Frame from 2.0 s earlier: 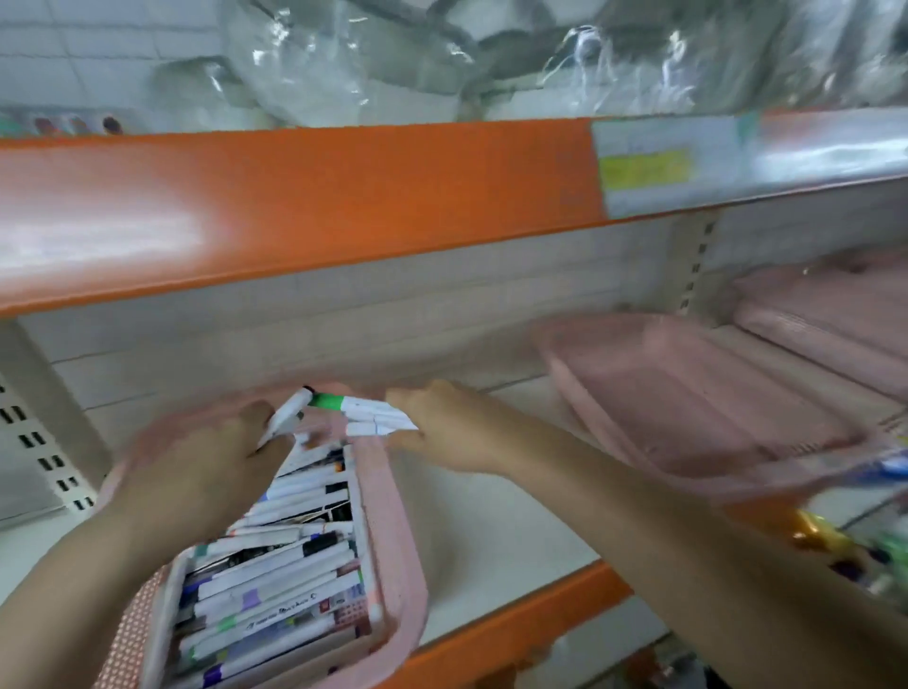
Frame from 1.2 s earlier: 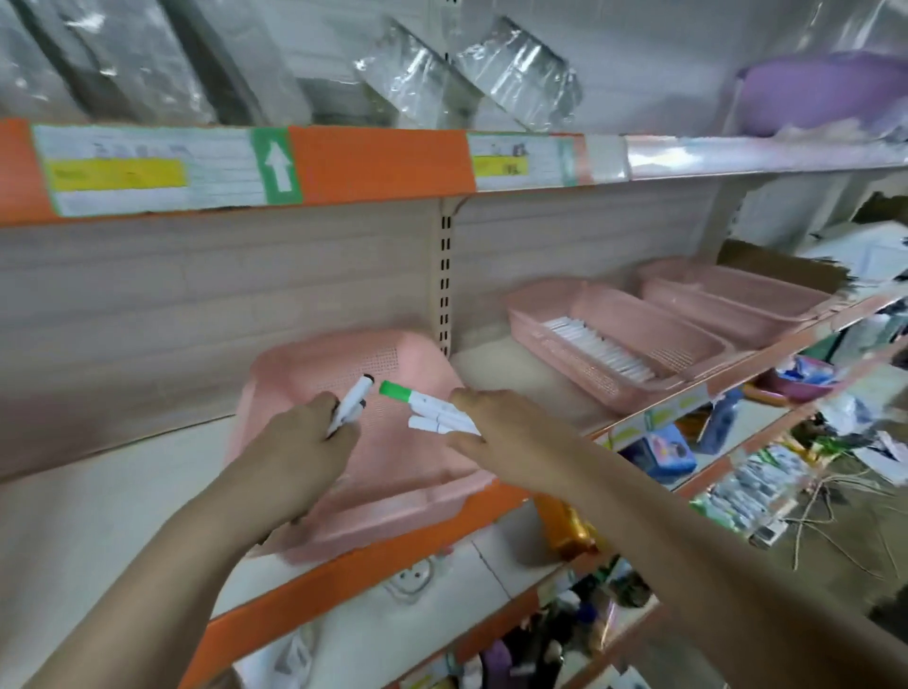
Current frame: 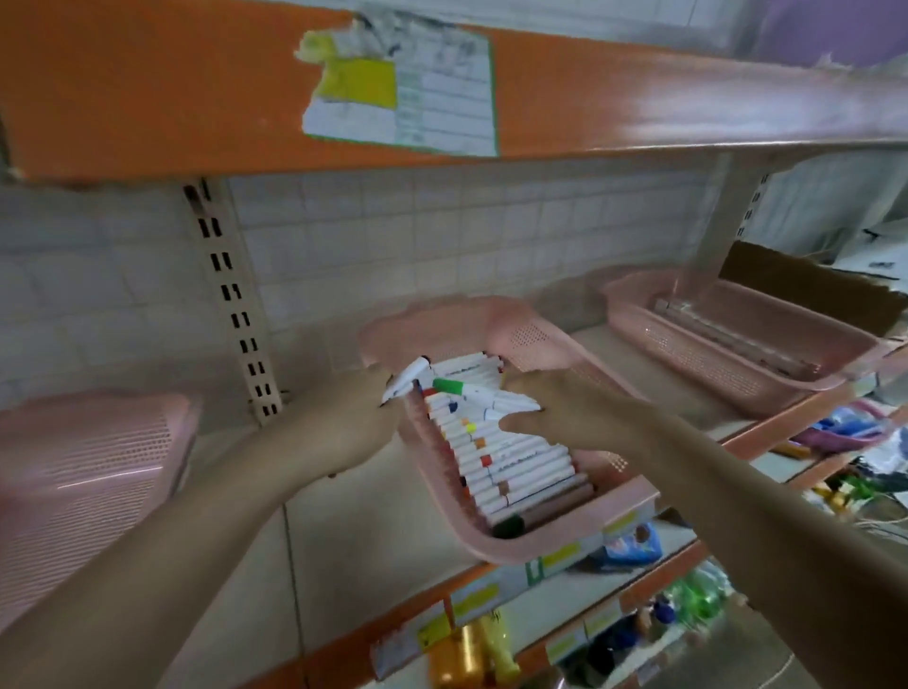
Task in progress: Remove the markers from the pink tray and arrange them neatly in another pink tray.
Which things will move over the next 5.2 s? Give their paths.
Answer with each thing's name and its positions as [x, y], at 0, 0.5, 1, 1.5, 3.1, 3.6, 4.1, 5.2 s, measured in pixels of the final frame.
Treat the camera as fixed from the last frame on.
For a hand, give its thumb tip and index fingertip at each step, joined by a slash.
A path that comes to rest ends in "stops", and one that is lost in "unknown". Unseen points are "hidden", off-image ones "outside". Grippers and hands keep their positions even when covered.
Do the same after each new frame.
white markers, one with a green cap: [490, 398] [493, 420] [520, 507] [517, 494] [445, 358] [442, 369] [444, 366] [456, 358]
white marker with a teal tip: [399, 391] [403, 370] [443, 383] [447, 382] hidden hidden [409, 340] [447, 338]
white marker with a dark tip: [404, 378] [410, 357] [448, 370] [451, 369] hidden hidden [406, 333] [437, 331]
left hand: [404, 386]/[376, 408] [405, 367]/[387, 389] [438, 383]/[431, 397] [449, 381]/[440, 396] unknown
right hand: [499, 415]/[492, 380] [509, 433]/[489, 414] [539, 502]/[533, 511] [540, 496]/[538, 494] [457, 355]/[449, 343] [462, 354]/[457, 352] [465, 354]/[457, 348] [474, 341]/[471, 335]

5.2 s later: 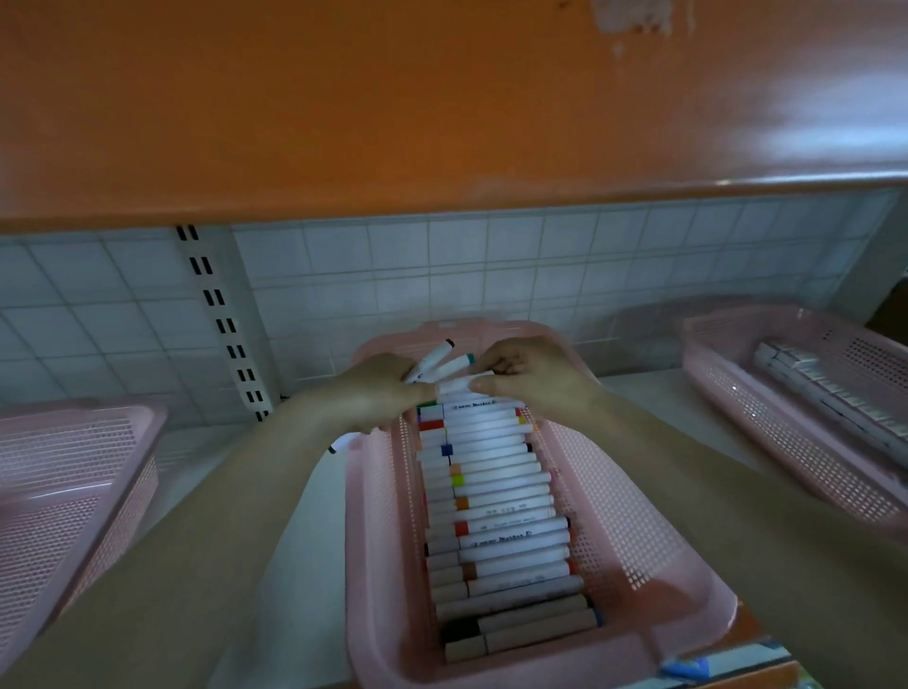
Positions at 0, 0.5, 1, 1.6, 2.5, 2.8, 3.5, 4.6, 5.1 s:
white marker with a brown cap: [457, 386] [462, 405] [454, 404] stops
white marker with a teal tip: [436, 375] [391, 348] [402, 367] [457, 395] [462, 417] [459, 414] hidden [460, 412] [460, 412]
white marker with a dark tip: [424, 365] [382, 344] [383, 355] [404, 350] [398, 376] [397, 375] [437, 390] [464, 418] [463, 419]
left hand: [439, 382]/[417, 402] [389, 362]/[382, 380] [390, 367]/[389, 381] [407, 360]/[411, 360] [388, 386]/[389, 395] [386, 387]/[386, 396] [419, 389]/[421, 409] [393, 393]/[395, 401] [399, 395]/[391, 403]
right hand: [470, 382]/[469, 373] [487, 391]/[478, 381] [478, 388]/[476, 387] [487, 391]/[481, 382] [488, 408]/[486, 407] [487, 406]/[492, 404] [440, 391]/[433, 375] [484, 409]/[486, 386] [486, 410]/[486, 388]

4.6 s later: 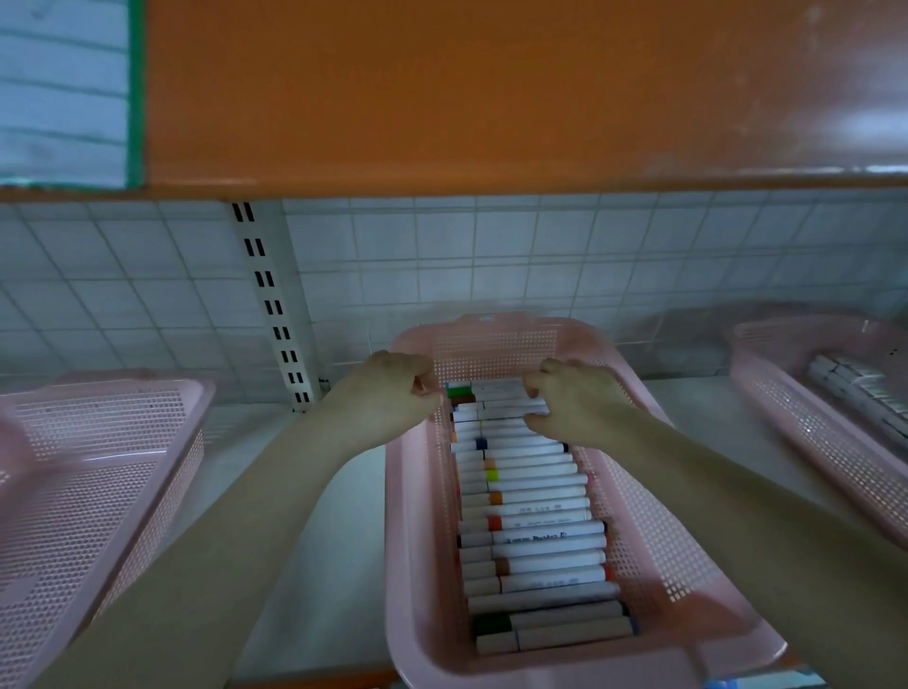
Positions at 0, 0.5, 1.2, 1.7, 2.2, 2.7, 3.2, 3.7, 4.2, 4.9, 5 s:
left hand: [433, 384]/[435, 392] [439, 386]/[432, 394] [326, 407]/[313, 415] outside outside outside outside outside outside outside outside
right hand: [521, 406]/[524, 382] [523, 407]/[523, 384] [417, 416]/[424, 407] [113, 515]/[139, 484] outside outside outside outside outside outside outside

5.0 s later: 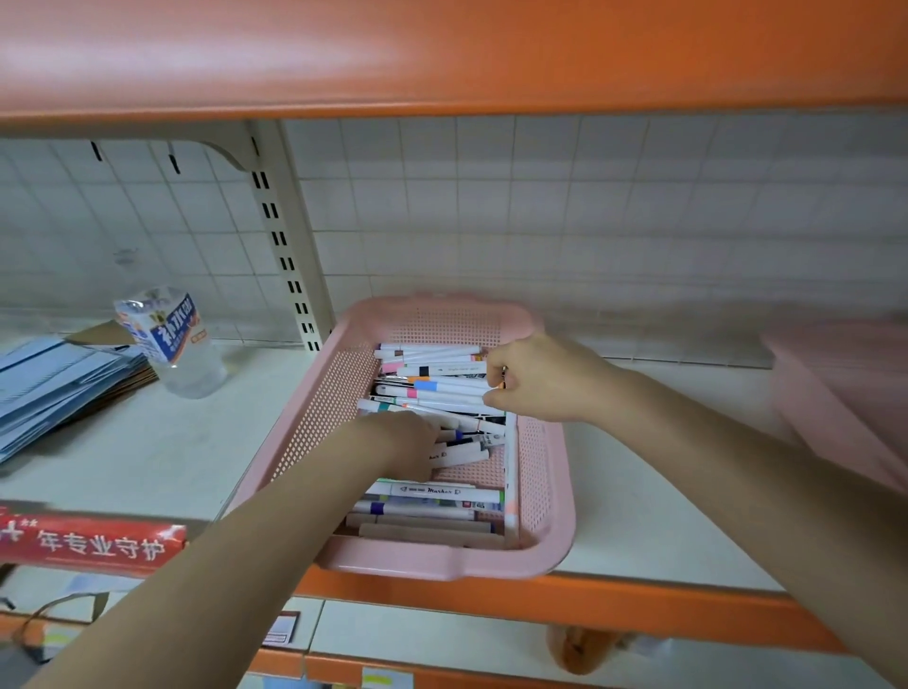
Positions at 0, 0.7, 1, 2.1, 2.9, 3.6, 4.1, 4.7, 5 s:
white marker with a teal band: [403, 412] [404, 412] [405, 413] [517, 352] outside outside outside outside outside
white marker with a blue cap: hidden hidden [407, 437] [523, 363] outside outside outside outside outside
white marker with a lilac band: [455, 459] [430, 401] [377, 350] [477, 321] outside outside outside outside outside
white marker with black caps: [451, 450] [422, 394] [364, 349] [465, 317] outside outside outside outside outside
white marker with a dark green tip: [440, 446] [416, 386] [356, 342] [450, 313] outside outside outside outside outside
left hand: [429, 462]/[446, 426] [423, 403]/[391, 422] [372, 356]/[348, 382] [458, 328]/[435, 361] outside outside outside outside outside
right hand: [487, 386]/[488, 378] [484, 384]/[481, 381] [433, 428]/[419, 401] [538, 363]/[538, 348] outside outside outside outside outside

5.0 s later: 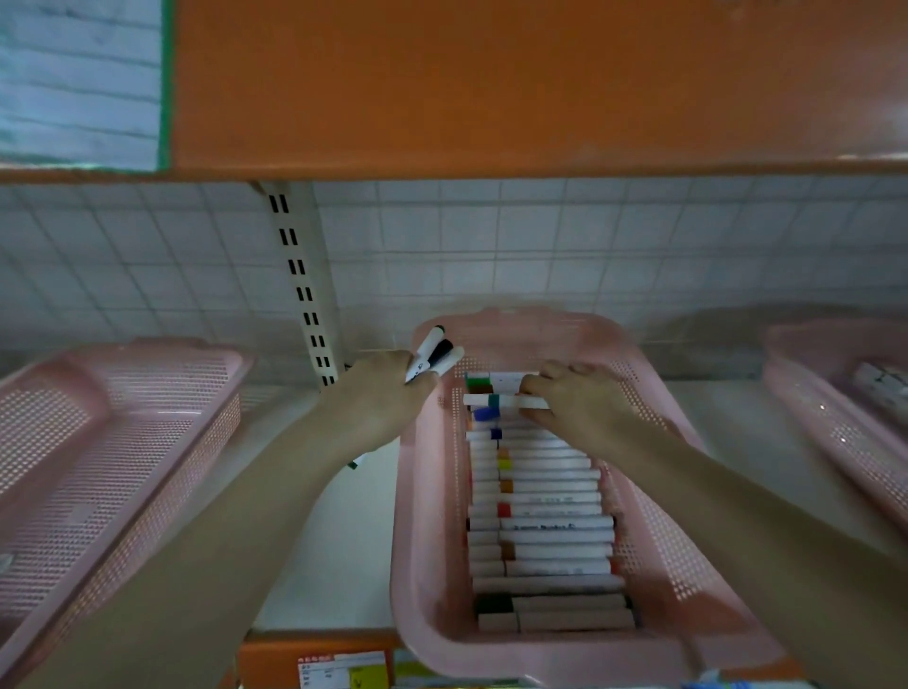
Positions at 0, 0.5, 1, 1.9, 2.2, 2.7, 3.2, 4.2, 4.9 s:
white marker with a blue cap: [511, 413] [504, 416] [499, 420] [492, 423] stops
white marker with an orange band: hidden [540, 389] [542, 418] [528, 401] [503, 432] [508, 425] [507, 436] [514, 437] [514, 445]
white marker with a lilac band: [444, 364] [430, 369] [444, 376] [444, 378] [452, 384] [450, 385] [463, 379] [458, 386] [512, 408]
white marker with black caps: [433, 358] [422, 364] [435, 370] [437, 373] [445, 376] [441, 378] [453, 371] [448, 380] [485, 401]
white marker with a dark green tip: [423, 354] [412, 359] [426, 365] [426, 368] [434, 371] [431, 373] [443, 365] [437, 373] [477, 390]
left hand: [430, 364]/[404, 395] [421, 363]/[401, 359] [436, 377]/[411, 399] [435, 382]/[404, 406] [443, 386]/[411, 410] [442, 386]/[413, 412] [451, 381]/[424, 405] [443, 388]/[418, 409] [479, 411]/[449, 423]
right hand: [516, 401]/[514, 377] [516, 397]/[526, 379] [519, 452]/[532, 420] [524, 418]/[526, 395] [520, 436]/[507, 424] [515, 435]/[490, 414] [524, 420]/[510, 408] [527, 427]/[545, 411] [493, 424]/[494, 409]

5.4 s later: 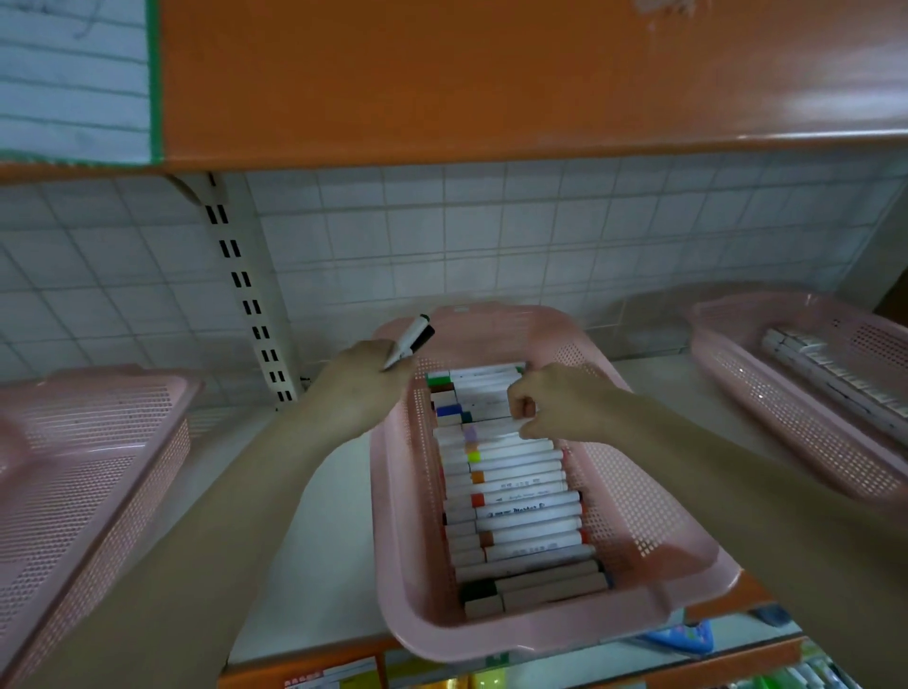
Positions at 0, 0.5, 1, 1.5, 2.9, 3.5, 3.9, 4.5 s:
white marker with black caps: [411, 347] [421, 373] [460, 395] [468, 404] [486, 443] stops
white marker with a dark green tip: [404, 344] [416, 364] [438, 368] [417, 350] [431, 360] [443, 384] [454, 398] [484, 457]
left hand: [409, 356]/[396, 382] [416, 379]/[394, 403] [452, 381]/[441, 406] [413, 368]/[411, 387] [424, 375]/[422, 383] [423, 396]/[419, 409] [438, 411]/[426, 426] [429, 395]/[426, 395]
right hand: [520, 425]/[514, 413] [517, 426]/[514, 411] [464, 406]/[458, 380] [484, 405]/[478, 391] [494, 448]/[491, 432] [497, 442]/[493, 433] [485, 408]/[490, 386] [504, 454]/[496, 434]

